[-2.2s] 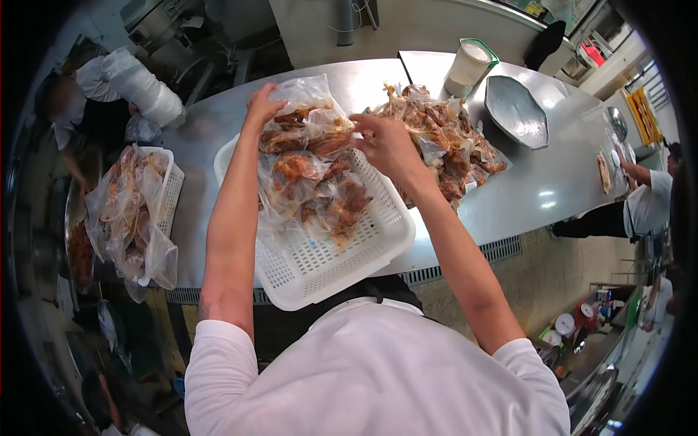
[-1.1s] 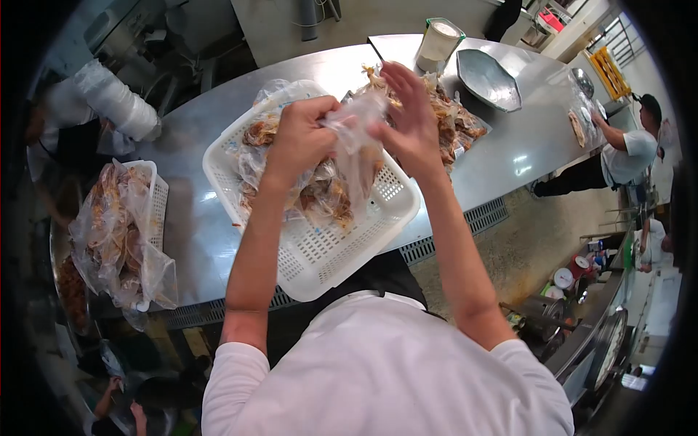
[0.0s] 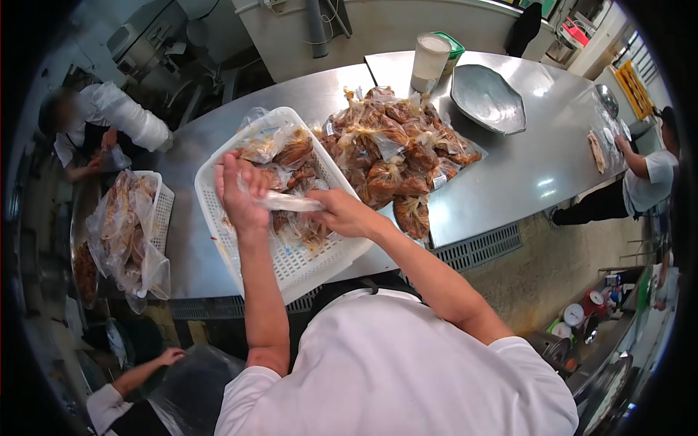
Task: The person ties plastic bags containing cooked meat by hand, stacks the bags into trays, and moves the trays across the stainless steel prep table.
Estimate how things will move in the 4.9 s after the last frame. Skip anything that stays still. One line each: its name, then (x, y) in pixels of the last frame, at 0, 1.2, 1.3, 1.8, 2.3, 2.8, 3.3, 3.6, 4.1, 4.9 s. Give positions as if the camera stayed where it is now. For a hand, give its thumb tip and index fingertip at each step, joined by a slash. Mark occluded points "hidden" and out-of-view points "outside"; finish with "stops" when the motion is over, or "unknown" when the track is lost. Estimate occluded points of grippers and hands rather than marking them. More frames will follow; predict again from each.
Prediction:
clear bag of cooked meat: (311, 213) (308, 210) (307, 209) (310, 213) (340, 152) (366, 135) (417, 125) (404, 120) (385, 138) (385, 138)
clear bag of cooked meat: (292, 148) (292, 148) (292, 148) (292, 148) (292, 148) (292, 148) (292, 148) (289, 148) (282, 155) (315, 194)
left hand: (229, 162)/(237, 159) (314, 214)/(301, 191) (309, 213)/(300, 200) (312, 221)/(309, 211) (294, 152)/(288, 138) (352, 166)/(356, 144) (297, 140)/(283, 117) (274, 140)/(269, 133) (275, 140)/(271, 138) (292, 216)/(284, 199)
right hand: (311, 215)/(310, 210) (311, 195)/(309, 191) (310, 199)/(308, 194) (315, 219)/(319, 211) (353, 151)/(355, 135) (379, 147)/(377, 115) (427, 121)/(406, 116) (427, 112)/(411, 110) (285, 154)/(281, 120) (338, 161)/(337, 149)

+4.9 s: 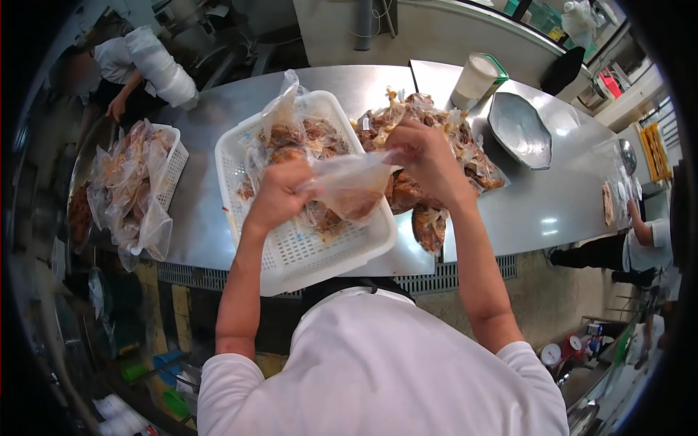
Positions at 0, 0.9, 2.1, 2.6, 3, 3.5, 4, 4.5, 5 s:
clear bag of cooked meat: (351, 187) (363, 170) (330, 202) (284, 202) (319, 199) (336, 200) (369, 193) hidden hidden
clear bag of cooked meat: (284, 131) (284, 131) (284, 131) (284, 131) (284, 131) (284, 131) (284, 131) (306, 133) (343, 196)
left hand: (323, 204)/(317, 185) (345, 193)/(329, 160) (331, 202)/(327, 179) (334, 209)/(344, 205) (330, 210)/(317, 172) (328, 193)/(322, 176) (382, 213)/(376, 207) (278, 114)/(277, 106) (340, 184)/(340, 173)
right hand: (388, 160)/(390, 148) (350, 167)/(326, 169) (323, 207)/(327, 203) (312, 203)/(312, 201) (336, 182)/(332, 178) (335, 205)/(331, 209) (375, 193)/(383, 185) (340, 135)/(334, 93) (343, 184)/(334, 149)

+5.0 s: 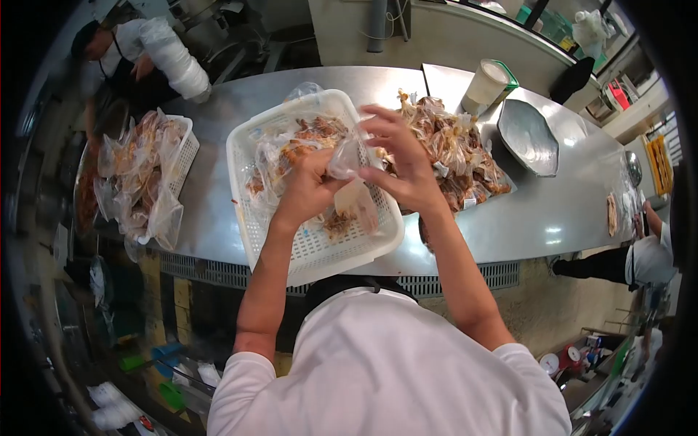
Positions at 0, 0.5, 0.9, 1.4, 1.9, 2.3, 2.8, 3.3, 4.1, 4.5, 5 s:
clear bag of cooked meat: (356, 191) (384, 160) (346, 182) (354, 198) (336, 172) (348, 192) (378, 205) (399, 187) hidden hidden hidden
left hand: (352, 180)/(353, 168) (360, 175)/(343, 137) (379, 209)/(378, 176) (353, 182)/(338, 153) (373, 220)/(385, 222) (359, 201)/(357, 169) (365, 190)/(370, 183) (419, 221)/(412, 213) (321, 188)/(314, 182) (296, 194)/(287, 189) (278, 202)/(271, 189)
right hand: (357, 179)/(349, 144) (374, 158)/(367, 150) (364, 181)/(354, 180) (358, 205)/(368, 214) (353, 177)/(355, 175) (359, 178)/(357, 173) (373, 203)/(369, 201) (419, 192)/(424, 186) (472, 161)/(486, 141) (384, 168)/(397, 139) (384, 140)/(394, 113)

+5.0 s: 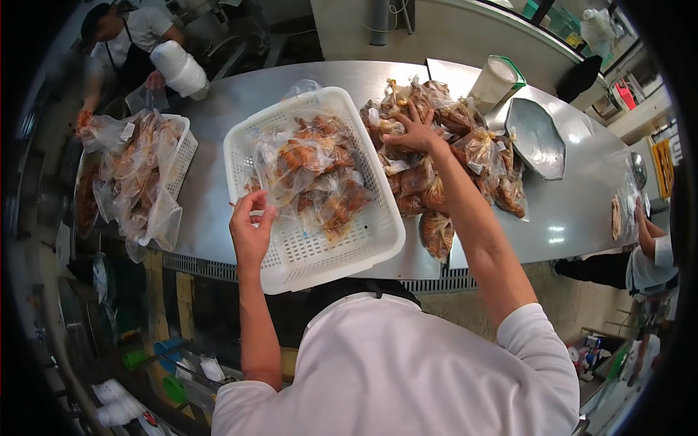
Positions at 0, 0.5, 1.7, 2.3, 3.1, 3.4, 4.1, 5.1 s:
clear bag of cooked meat: (298, 158) (293, 165) (303, 177) (348, 194) (325, 221) (346, 210) (340, 205) (396, 205)
left hand: (274, 209)/(267, 195) (283, 157)/(284, 149) (278, 177)/(266, 176) (333, 197)/(339, 188) (281, 165)/(294, 167) (336, 187)/(329, 166) (341, 181)/(336, 155) (426, 231)/(420, 227)
right hand: (386, 140)/(397, 112) (303, 198)/(290, 155) (328, 142)/(330, 140) (338, 228)/(326, 184) (322, 217)/(328, 224) (347, 201)/(355, 203) (352, 173)/(351, 177) (401, 204)/(410, 197)

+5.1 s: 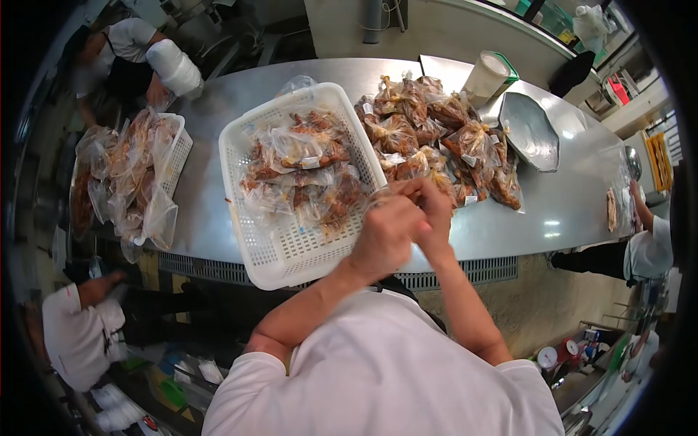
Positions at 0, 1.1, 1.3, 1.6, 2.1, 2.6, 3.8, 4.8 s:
clear bag of cooked meat: (316, 126) (304, 143) (342, 195) (381, 194) (367, 174) (329, 195) (336, 194) hidden
left hand: (423, 219)/(418, 215) (245, 143)/(245, 144) (324, 168)/(317, 161) (373, 191)/(369, 177) (350, 197)/(336, 159) (236, 141)/(240, 143) (330, 175)/(320, 156) (287, 163)/(286, 157)
right hand: (398, 194)/(407, 187) (327, 140)/(326, 127) (325, 160)/(322, 153) (340, 217)/(334, 175) (350, 176)/(345, 162) (342, 205)/(350, 207) (337, 181)/(335, 177) (403, 156)/(412, 128)

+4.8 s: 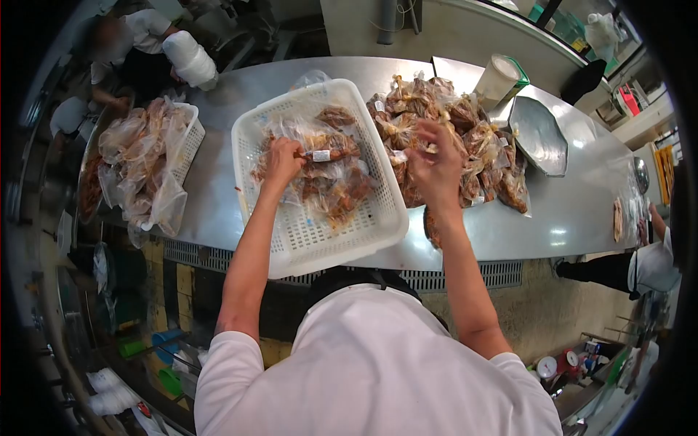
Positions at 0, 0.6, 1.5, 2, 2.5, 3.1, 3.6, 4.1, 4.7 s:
clear bag of cooked meat: (318, 150) (334, 178) (370, 155) (351, 204) (354, 191) (346, 181) (361, 179) (417, 156) hidden
left hand: (298, 156)/(298, 149) (294, 166)/(288, 160) (356, 145)/(324, 105) (265, 126)/(284, 133) (331, 200)/(332, 191) (356, 187)/(351, 148) (357, 176)/(351, 163) (400, 201)/(398, 194) (258, 218)/(236, 203)
right hand: (412, 150)/(421, 123) (341, 161)/(337, 144) (356, 150)/(351, 132) (328, 191)/(337, 199) (377, 172)/(372, 168) (356, 161)/(355, 157) (359, 177)/(358, 170) (443, 157)/(447, 149) (385, 204)/(395, 179)

